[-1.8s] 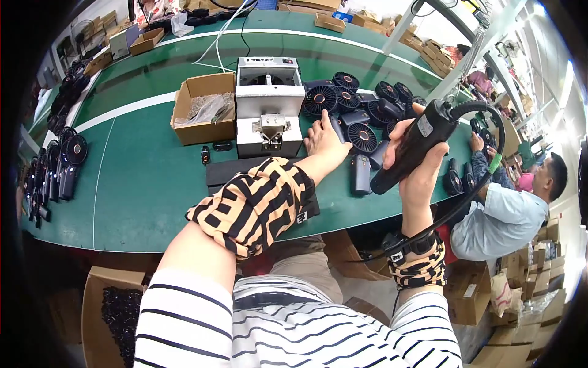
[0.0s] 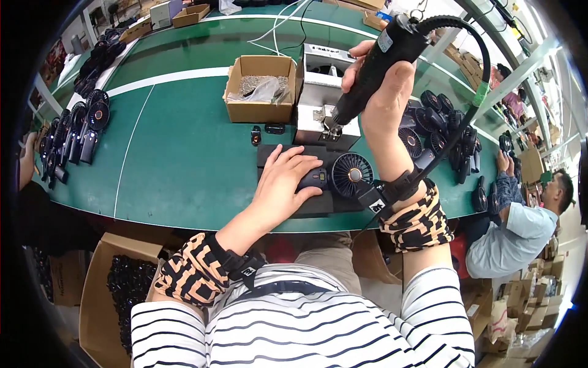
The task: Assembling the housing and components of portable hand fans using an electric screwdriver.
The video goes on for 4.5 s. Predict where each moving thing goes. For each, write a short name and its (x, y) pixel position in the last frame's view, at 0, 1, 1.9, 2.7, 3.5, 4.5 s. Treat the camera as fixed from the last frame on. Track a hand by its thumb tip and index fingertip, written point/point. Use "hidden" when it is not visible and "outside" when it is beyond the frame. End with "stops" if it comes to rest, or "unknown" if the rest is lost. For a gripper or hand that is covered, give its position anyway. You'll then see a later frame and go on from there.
black electric screwdriver: (381, 69) (378, 114) (373, 74) (386, 139) (399, 142) (391, 146)
right hand: (414, 70)/(367, 41) (422, 127)/(371, 71) (412, 72)/(374, 29) (429, 165)/(383, 90) (466, 172)/(395, 76) (444, 175)/(372, 83)

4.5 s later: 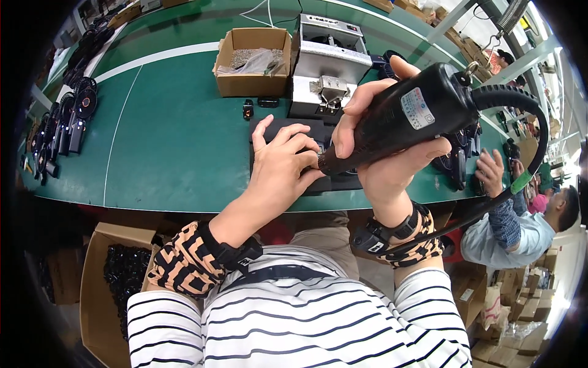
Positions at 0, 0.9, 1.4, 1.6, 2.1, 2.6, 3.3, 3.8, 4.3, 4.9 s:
black electric screwdriver: (400, 120) (403, 131) (422, 95) (451, 109) (409, 121) (431, 120) (477, 137) (408, 49) (381, 42) (381, 81)
dark navy hand fan: (329, 154) (329, 148) (325, 153) (284, 108) (129, 88) (77, 98) stops
dark navy hand fan: (415, 126) (415, 126) (415, 126) (415, 126) (415, 126) (415, 126) (408, 127) (346, 149) (336, 149) (331, 151)
left hand: (316, 177)/(315, 163) (312, 167)/(316, 136) (301, 163)/(309, 131) (278, 140)/(267, 114) (141, 106)/(135, 103) (97, 95)/(92, 80) (392, 164)/(394, 152) (305, 173)/(308, 141) (312, 168)/(310, 137) (311, 167)/(310, 139)
right hand: (462, 155)/(377, 52) (459, 176)/(394, 76) (500, 116)/(417, 32) (519, 129)/(455, 48) (462, 123)/(419, 73) (475, 126)/(436, 76) (508, 139)/(483, 98) (455, 48)/(392, 11) (424, 36)/outside (430, 93)/(375, 33)

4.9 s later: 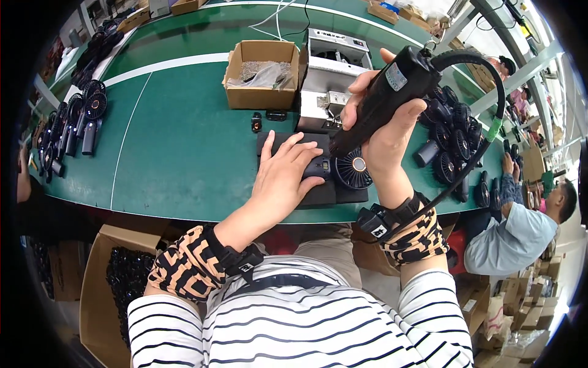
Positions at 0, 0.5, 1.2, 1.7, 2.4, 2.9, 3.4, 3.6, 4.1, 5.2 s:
black electric screwdriver: (386, 99) (386, 117) (393, 91) (396, 134) (400, 134) (395, 133) (408, 130) (405, 131) (398, 134) (392, 152)
left hand: (317, 180)/(317, 153) (317, 181)/(317, 154) (318, 179)/(318, 151) (318, 179)/(317, 151) (320, 183)/(317, 177) (321, 183)/(317, 175) (320, 181)/(315, 176) (320, 181)/(316, 176) (320, 187)/(315, 178) (318, 181)/(319, 151)
right hand: (433, 112)/(381, 50) (430, 132)/(369, 72) (447, 104)/(392, 36) (444, 160)/(393, 74) (463, 166)/(389, 65) (454, 164)/(384, 67) (476, 165)/(400, 60) unknown

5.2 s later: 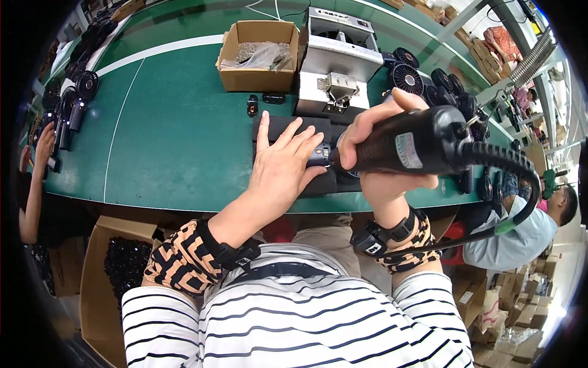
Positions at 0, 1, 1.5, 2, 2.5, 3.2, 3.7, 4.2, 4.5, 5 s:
black electric screwdriver: (404, 143) outside stops
dark navy hand fan: (334, 155) (184, 78) (92, 100) (85, 102) stops
left hand: (318, 168)/(320, 136) (177, 106)/(171, 99) (96, 116)/(85, 112) (154, 135)/(150, 116) (173, 142)/(168, 128) (168, 145)/(164, 134) (217, 208)/(215, 200) (251, 287)/(256, 273) (252, 252)/(251, 251) (252, 256)/(259, 251)
right hand: (445, 189)/(382, 78) (375, 144)/(369, 137) (377, 149)/(372, 145) (372, 142)/(367, 137) (367, 139)/(362, 133) (368, 138)/(362, 131) (367, 136)/(362, 131) (367, 139)/(361, 134) (369, 141)/(363, 136) (358, 148)/(355, 143)

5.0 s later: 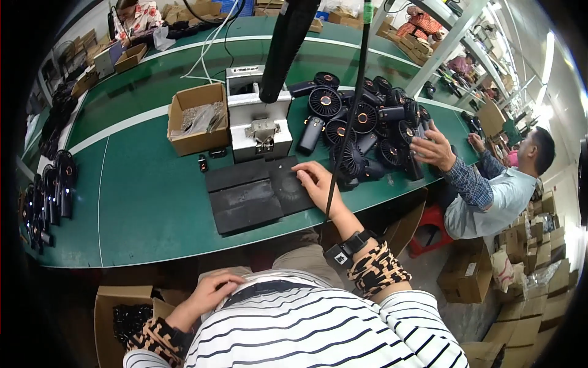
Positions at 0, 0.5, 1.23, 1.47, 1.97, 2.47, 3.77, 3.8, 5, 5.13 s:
black electric screwdriver: (289, 44) (289, 44) (289, 44) (289, 44) (289, 44) (289, 44) (304, 79) (305, 80) (315, 118) (319, 86)
dark navy hand fan: (409, 144) (409, 144) (415, 141) (406, 143) (384, 129) (312, 131) (273, 180) (274, 180) (268, 184) (270, 183)
left hand: (237, 287)/(243, 282) (203, 299)/(204, 286) (245, 253)/(250, 247) (255, 253)/(261, 249) (280, 248)/(285, 241) (306, 186)/(295, 144) (267, 201)/(267, 175) (267, 200)/(266, 174) (265, 197)/(258, 174) (267, 198)/(259, 174)
right hand: (300, 173)/(296, 170) (334, 183)/(340, 165) (401, 140)/(424, 127) (401, 151)/(411, 143) (377, 141)/(390, 135) (318, 145)/(320, 121) (305, 58)/(270, 44) (307, 59)/(271, 45) (319, 118)/(268, 97) (327, 74)/(282, 51)

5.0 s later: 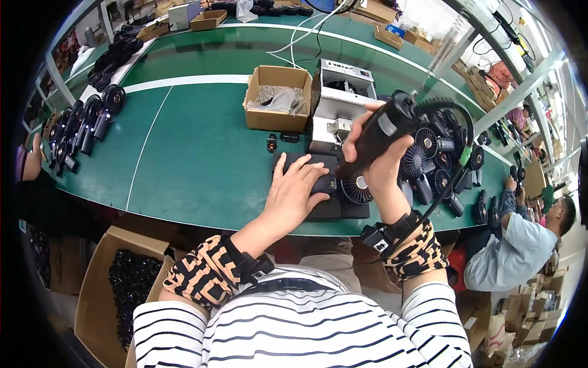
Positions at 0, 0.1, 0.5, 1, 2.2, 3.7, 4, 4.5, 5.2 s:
black electric screwdriver: (381, 132) (395, 103) (384, 92) (395, 145) (453, 157) (466, 158) (485, 179) (499, 178) (387, 89)
dark navy hand fan: (343, 185) (346, 185) (345, 187) (345, 190) (339, 174) (121, 113) stops
dark navy hand fan: (416, 171) (416, 171) (416, 171) (416, 171) (416, 171) (416, 171) (414, 170) (383, 176) (343, 186)
right hand: (418, 139)/(365, 101) (437, 102)/(390, 62) (420, 89)/(378, 58) (436, 160)/(384, 98) (506, 174)/(447, 98) (502, 162)/(470, 122) (514, 189)/(488, 144) (529, 183)/(506, 141) (424, 86)/(384, 48)

